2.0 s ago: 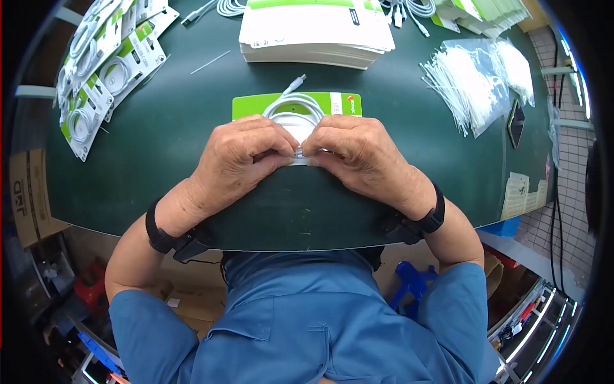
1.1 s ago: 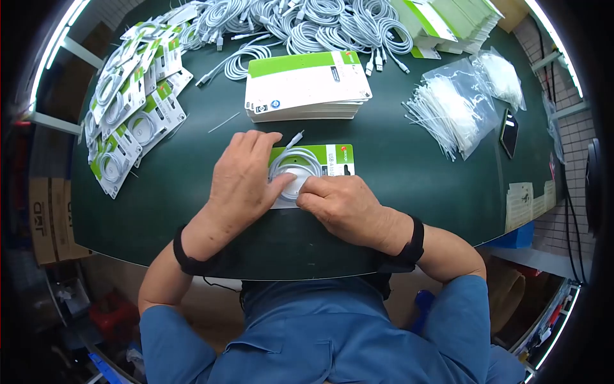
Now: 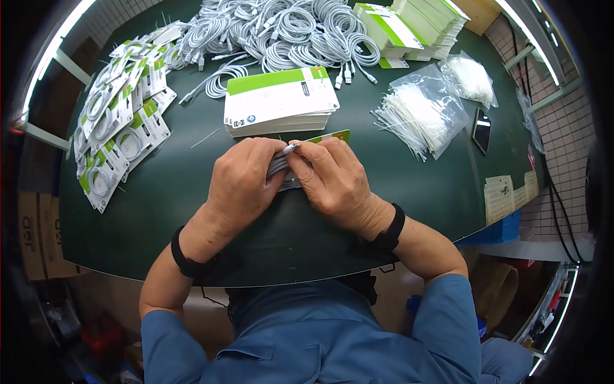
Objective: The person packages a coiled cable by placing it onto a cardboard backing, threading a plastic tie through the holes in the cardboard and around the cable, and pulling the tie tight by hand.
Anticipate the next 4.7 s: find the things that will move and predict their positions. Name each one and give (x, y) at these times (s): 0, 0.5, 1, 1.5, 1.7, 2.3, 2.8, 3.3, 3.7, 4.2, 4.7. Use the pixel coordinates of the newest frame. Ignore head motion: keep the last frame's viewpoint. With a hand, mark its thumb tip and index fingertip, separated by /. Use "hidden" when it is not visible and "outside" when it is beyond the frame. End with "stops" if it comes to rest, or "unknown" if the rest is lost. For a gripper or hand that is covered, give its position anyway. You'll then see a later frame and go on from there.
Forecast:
green and white cardboard backing card: (299, 163) (298, 162) (302, 165) (301, 155) (300, 158) (302, 150) (300, 148) (305, 147) (300, 146) (321, 166) (321, 169)
coiled white USB cable: (285, 169) (291, 170) (300, 169) (300, 161) (300, 165) (300, 159) (297, 158) (293, 152) (290, 154) (310, 173) (311, 175)
left hand: (284, 168)/(283, 146) (284, 168)/(287, 146) (286, 167)/(299, 142) (280, 161)/(285, 148) (280, 164)/(289, 149) (282, 159)/(284, 152) (280, 159)/(282, 153) (267, 147)/(266, 137) (267, 146)/(264, 140) (289, 173)/(289, 167) (290, 175)/(292, 171)
right hand: (302, 170)/(291, 152) (304, 167)/(290, 154) (309, 162)/(312, 149) (311, 150)/(321, 141) (310, 154)/(320, 145) (312, 159)/(324, 152) (310, 158)/(321, 149) (389, 111)/(393, 105) (404, 132)/(406, 127) (402, 122)/(402, 120) (401, 105)/(402, 103)

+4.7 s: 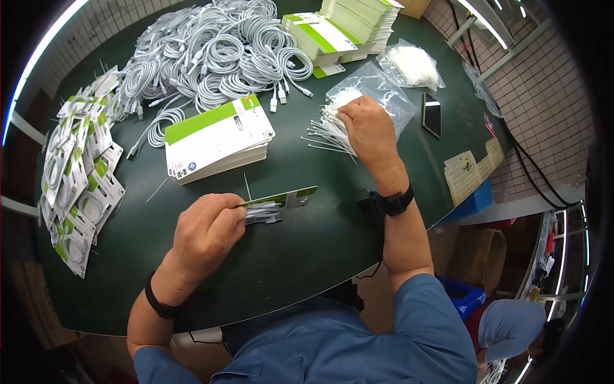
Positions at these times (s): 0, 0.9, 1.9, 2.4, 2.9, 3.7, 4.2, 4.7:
green and white cardboard backing card: (266, 204) (281, 218) (273, 219) (279, 216) (278, 214) (278, 217) stops
coiled white USB cable: (257, 213) (271, 226) (269, 226) (272, 224) (272, 222) (273, 225) stops
white plastic zip tie: hidden (291, 161) (276, 164) (277, 164) (267, 174) (263, 198) (269, 217) (275, 221)
left hand: (238, 216)/(237, 214) (254, 231)/(250, 226) (253, 231)/(248, 227) (252, 232)/(254, 221) (254, 230)/(253, 219) (254, 232)/(255, 223) (260, 232)/(260, 225) (258, 229)/(257, 227)
right hand: (339, 115)/(340, 112) (284, 154)/(279, 145) (274, 169)/(275, 174) (273, 162)/(272, 166) (262, 173)/(264, 175) (258, 196)/(260, 197) (258, 194)/(261, 202) (260, 205)/(252, 206)

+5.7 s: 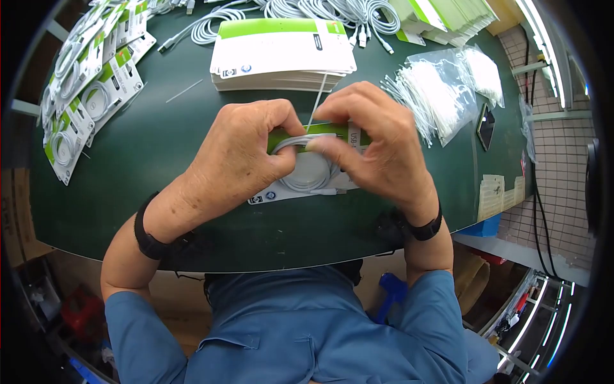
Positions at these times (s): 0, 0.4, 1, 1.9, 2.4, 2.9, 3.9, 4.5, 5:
green and white cardboard backing card: (311, 163) (313, 174) (310, 171) (311, 179) (310, 180) (308, 180) (304, 163) (302, 154) (300, 154)
coiled white USB cable: (304, 165) (308, 173) (307, 172) (309, 178) (308, 179) (307, 179) (298, 163) (296, 156) (295, 156)
white plastic zip tie: (316, 106) (317, 113) (310, 124) (305, 119) (310, 117) (314, 114) (313, 166) (312, 148) (305, 147)
left hand: (288, 147)/(290, 134) (287, 156)/(293, 146) (288, 156)/(291, 144) (292, 162)/(297, 150) (292, 163)/(294, 152) (287, 163)/(292, 152) (286, 147)/(296, 133) (274, 140)/(288, 126) (271, 140)/(284, 127)
right hand: (320, 138)/(325, 123) (321, 136)/(324, 126) (315, 134)/(319, 123) (308, 119)/(313, 117) (311, 114)/(317, 113) (313, 112)/(319, 111) (317, 181)/(297, 161) (320, 165)/(317, 167) (310, 163)/(315, 170)

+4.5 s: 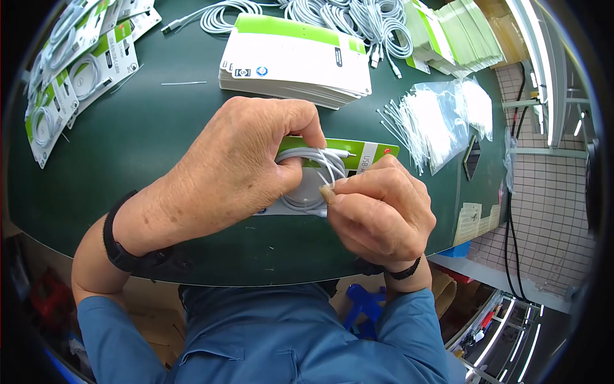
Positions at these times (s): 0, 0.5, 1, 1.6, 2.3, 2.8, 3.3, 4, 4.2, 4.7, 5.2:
green and white cardboard backing card: (315, 178) (310, 176) (309, 176) (307, 177) (307, 181) (321, 169) (353, 206) (344, 198) (341, 199) (343, 201) (346, 103)
coiled white USB cable: (308, 179) (305, 177) (304, 177) (302, 177) (303, 179) (307, 169) (339, 207) (332, 202) (332, 202) (334, 207) (326, 120)
white plastic zip tie: (329, 175) (322, 172) (320, 170) (317, 168) (312, 162) (309, 151) (327, 170) (329, 155) (326, 156) (324, 158) hidden
right hand: (332, 192)/(337, 199) (321, 188)/(334, 201) (321, 186)/(334, 203) (319, 184)/(331, 203) (316, 183)/(320, 190) (424, 129)/(426, 130) (329, 179)/(317, 180) (330, 142)/(326, 147) (328, 140)/(325, 146) (331, 134)/(324, 142) (409, 116)/(411, 91)

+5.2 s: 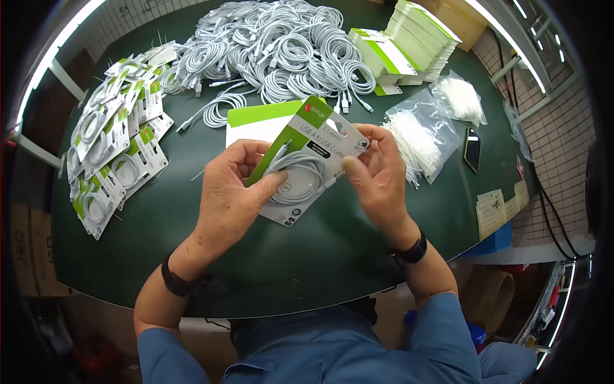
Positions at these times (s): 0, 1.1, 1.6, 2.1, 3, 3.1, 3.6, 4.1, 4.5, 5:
green and white cardboard backing card: (305, 161) (316, 185) (313, 188) (306, 176) (313, 161) (312, 158) (309, 162) stops
coiled white USB cable: (296, 177) (311, 198) (307, 199) (302, 188) (311, 180) (309, 177) (307, 178) (304, 186) (307, 183) (309, 186)
left hand: (282, 174)/(276, 152) (308, 192)/(301, 165) (302, 190)/(296, 164) (295, 180)/(291, 159) (305, 163)/(296, 126) (304, 161)/(299, 131) (302, 158)/(304, 144) (306, 169)/(306, 153) (315, 172)/(312, 152) (316, 171)/(313, 154)
right hand: (351, 152)/(351, 131) (322, 185)/(319, 170) (320, 182)/(316, 169) (315, 180)/(316, 158) (334, 171)/(321, 163) (336, 169)/(323, 156) (333, 165)/(331, 139) (329, 183)/(315, 157) (331, 177)/(320, 160) (332, 175)/(323, 163)

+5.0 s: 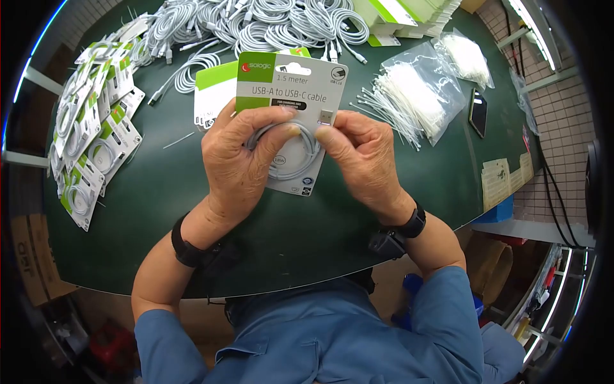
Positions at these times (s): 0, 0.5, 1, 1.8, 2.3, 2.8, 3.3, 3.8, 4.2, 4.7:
green and white cardboard backing card: (288, 125) (287, 128) (285, 135) (305, 109) (291, 103) (270, 185) (267, 189) (266, 185) stops
coiled white USB cable: (286, 150) (281, 152) (276, 156) (294, 126) (282, 117) (267, 177) (260, 188) stops
left hand: (293, 132)/(287, 111) (289, 135)/(282, 113) (288, 140)/(284, 106) (277, 136)/(273, 120) (267, 126)/(264, 109) (252, 170)/(252, 152) (255, 219)/(258, 209) (258, 222)/(264, 211) (258, 215)/(262, 211) (255, 209)/(257, 206)
right hand: (313, 135)/(304, 121) (310, 157)/(303, 123) (302, 164)/(290, 117) (317, 142)/(313, 96) (341, 107)/(344, 73) (315, 188)/(307, 177) (292, 213)/(292, 201) (288, 210)/(290, 197) stops

